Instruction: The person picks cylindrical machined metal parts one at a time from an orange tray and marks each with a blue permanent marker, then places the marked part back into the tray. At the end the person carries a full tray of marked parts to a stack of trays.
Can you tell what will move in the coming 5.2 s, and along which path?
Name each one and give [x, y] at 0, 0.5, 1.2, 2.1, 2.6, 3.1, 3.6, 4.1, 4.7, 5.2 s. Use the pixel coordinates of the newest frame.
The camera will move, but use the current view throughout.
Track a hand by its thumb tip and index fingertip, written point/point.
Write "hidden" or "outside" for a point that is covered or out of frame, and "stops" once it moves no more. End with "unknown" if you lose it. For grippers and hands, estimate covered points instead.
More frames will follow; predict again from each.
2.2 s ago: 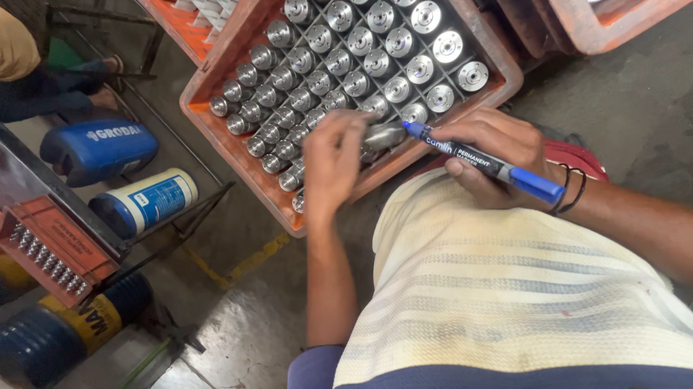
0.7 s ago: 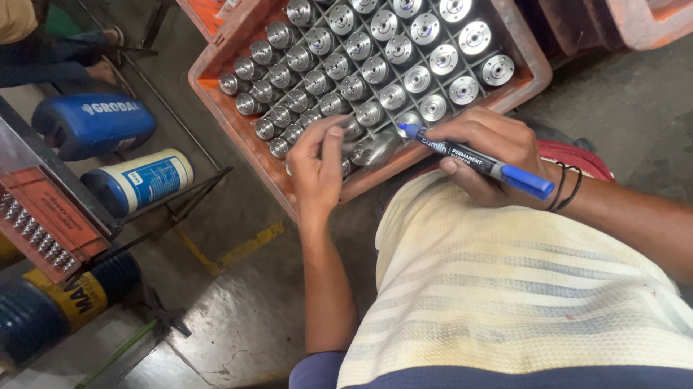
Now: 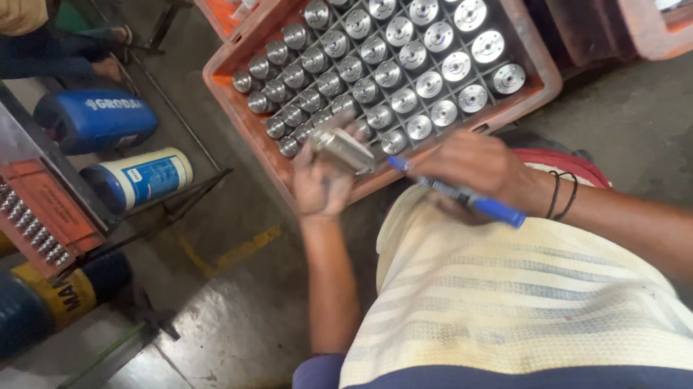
blue permanent marker: [457, 192] [446, 196] [453, 167] [425, 183] [430, 172] [436, 163] [397, 204] [393, 196] [398, 163] [409, 160]
cylindrical steel part: [344, 150] [371, 137] [373, 152] [373, 152] [373, 152] [373, 152] [373, 152] [373, 152] [373, 152] hidden
cylindrical steel part: hidden hidden [349, 165] [347, 151] [350, 164] stops
cylindrical steel part: hidden hidden hidden hidden [320, 184] [268, 203] [310, 174] [314, 157] [307, 176] [307, 176]
cylindrical steel part: hidden [313, 190] [313, 190] [313, 190] hidden hidden hidden hidden [304, 182] [292, 197]
left hand: [309, 140]/[345, 115] [362, 115]/[359, 101] [359, 169]/[334, 157] [335, 137]/[342, 124] [330, 172]/[316, 168] [281, 194]/[272, 168] [296, 152]/[328, 144] [315, 143]/[314, 127] [301, 179]/[296, 173] [297, 216]/[268, 183]
right hand: [427, 183]/[418, 168] [423, 187]/[412, 171] [423, 167]/[412, 143] [395, 191]/[382, 176] [403, 173]/[391, 152] [404, 167]/[392, 149] [371, 203]/[354, 185] [370, 189]/[359, 177] [373, 168]/[357, 146] [387, 162]/[370, 142]

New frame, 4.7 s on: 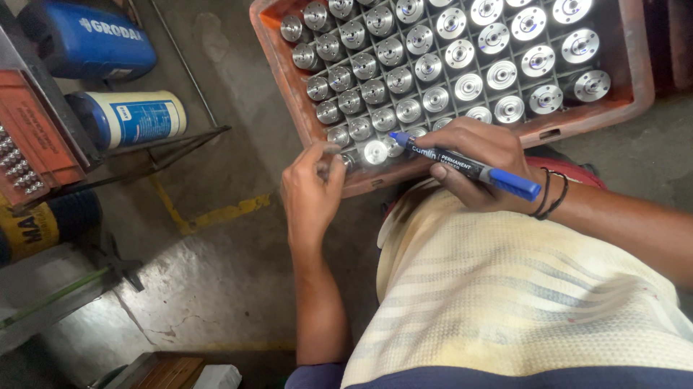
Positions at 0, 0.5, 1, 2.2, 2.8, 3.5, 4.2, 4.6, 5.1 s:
blue permanent marker: [466, 165] [479, 165] [437, 181] [465, 164] [444, 182] [563, 108] [469, 187] [455, 187] [479, 169]
cylindrical steel part: [342, 161] [327, 178] [350, 145] hidden hidden [381, 199] stops
cylindrical steel part: hidden hidden hidden [336, 140] [376, 132] [450, 118] hidden hidden hidden
cylindrical steel part: hidden hidden hidden hidden hidden hidden [383, 122] [382, 130] [331, 127]
left hand: [342, 158]/[336, 150] [328, 195]/[304, 155] [322, 128]/[352, 110] [348, 141]/[314, 118] [359, 108]/[369, 99] [456, 131]/[452, 94] [367, 102]/[388, 86] [382, 110]/[378, 97] [343, 136]/[320, 117]
right hand: [436, 165]/[425, 139] [453, 162]/[441, 138] [411, 188]/[397, 171] [435, 165]/[422, 140] [418, 183]/[406, 162] [529, 99]/[519, 72] [446, 177]/[436, 159] [434, 178]/[423, 161] [452, 166]/[441, 143]

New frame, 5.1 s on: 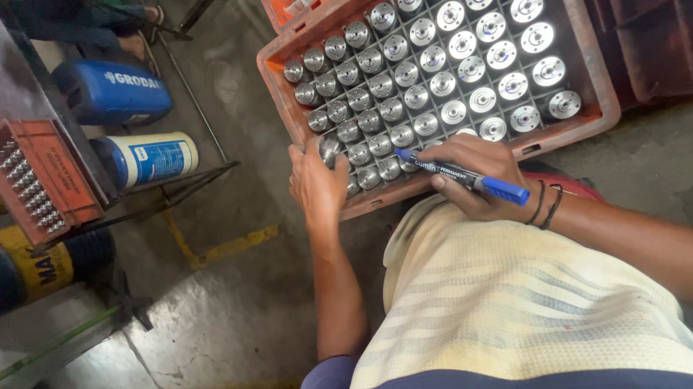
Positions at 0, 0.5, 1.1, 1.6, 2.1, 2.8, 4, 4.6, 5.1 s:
blue permanent marker: [462, 176] [470, 176] [447, 201] [469, 172] [447, 199] [464, 182] [472, 191] [525, 159] [504, 181]
cylindrical steel part: hidden [327, 139] [374, 147] [348, 134] hidden hidden hidden hidden hidden
cylindrical steel part: hidden hidden hidden hidden [374, 135] [353, 129] hidden hidden hidden
cylindrical steel part: hidden hidden hidden hidden hidden hidden hidden [402, 111] [420, 110]
left hand: [340, 157]/[319, 140] [333, 147]/[322, 129] [369, 134]/[370, 122] [368, 132]/[348, 118] [352, 115]/[376, 107] [372, 126]/[361, 114] [398, 119]/[397, 103] [429, 112]/[401, 101] [409, 95]/[421, 83]
right hand: [438, 176]/[425, 154] [439, 182]/[428, 160] [425, 201]/[410, 180] [445, 174]/[433, 151] [430, 196]/[418, 176] [441, 184]/[431, 162] [446, 191]/[437, 169] [497, 157]/[492, 131] [484, 171]/[475, 152]

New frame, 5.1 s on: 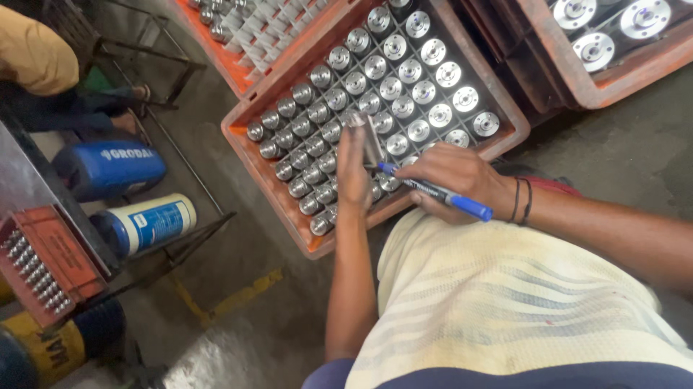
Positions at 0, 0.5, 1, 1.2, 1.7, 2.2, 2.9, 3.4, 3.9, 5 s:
blue permanent marker: [434, 191] [437, 180] [468, 151] [471, 153] [448, 194] [470, 171] [465, 186] [475, 156] [521, 114] [452, 149]
cylindrical steel part: hidden hidden hidden [377, 122] [392, 132] [373, 123] hidden hidden hidden hidden
cylindrical steel part: hidden hidden hidden hidden hidden hidden [390, 120] [396, 121] [412, 88] hidden
left hand: [352, 131]/[363, 118] [366, 133]/[366, 123] [384, 134]/[362, 120] [392, 123]/[366, 114] [370, 113]/[389, 103] [389, 120]/[379, 113] [367, 101]/[389, 92] [398, 102]/[395, 94] [422, 80]/[402, 69] [385, 93]/[394, 81]
right hand: [416, 186]/[404, 171] [412, 186]/[401, 167] [445, 151]/[436, 131] [448, 153]/[439, 133] [431, 181]/[421, 166] [445, 170]/[435, 151] [446, 178]/[438, 159] [445, 163]/[437, 144] [493, 122]/[480, 97] [421, 154]/[418, 132]

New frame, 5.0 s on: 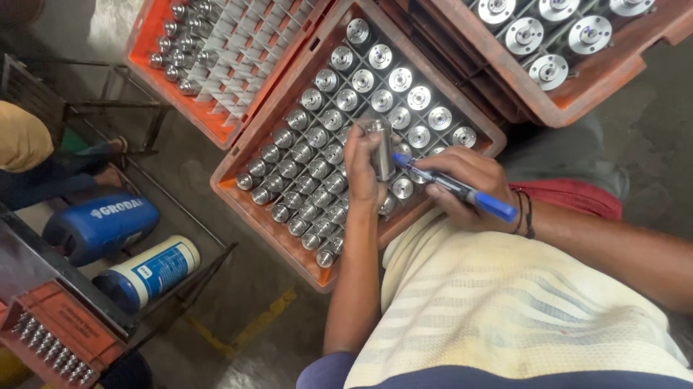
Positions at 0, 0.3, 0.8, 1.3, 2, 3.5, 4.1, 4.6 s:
blue permanent marker: [455, 187] [464, 156] [465, 136] [444, 151] [454, 134] [447, 130] [428, 152] [432, 159]
cylindrical steel part: [380, 149] [364, 125] hidden hidden hidden hidden hidden hidden
cylindrical steel part: hidden hidden [334, 101] [368, 122] hidden hidden hidden hidden
cylindrical steel part: hidden hidden hidden hidden hidden [311, 100] [360, 122] [348, 127]
left hand: [376, 134]/[380, 118] [379, 127]/[355, 113] [345, 98]/[324, 80] [358, 105]/[361, 95] [343, 81]/[318, 79] [330, 101]/[298, 96] [334, 106]/[359, 96] [335, 108]/[344, 99]
right hand: [426, 196]/[418, 175] [441, 160]/[431, 139] [440, 145]/[426, 123] [425, 153]/[412, 134] [428, 139]/[417, 117] [423, 136]/[412, 117] [403, 156]/[391, 137] [413, 164]/[398, 145]

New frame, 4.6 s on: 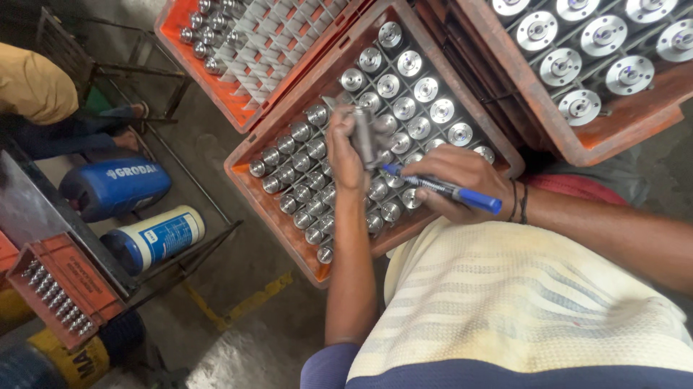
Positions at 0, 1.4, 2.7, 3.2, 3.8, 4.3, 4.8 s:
blue permanent marker: [442, 187] [434, 186] hidden hidden [510, 165] [470, 203] [435, 214]
cylindrical steel part: [317, 115] [361, 145] [297, 134] stops
cylindrical steel part: hidden hidden hidden hidden [330, 156] [322, 161] [365, 164]
left hand: [352, 118]/[363, 109] [356, 130]/[358, 119] [322, 140]/[302, 130] [328, 142]/[311, 133] [357, 155]/[330, 154] [298, 156]/[316, 140] [351, 148]/[360, 137]

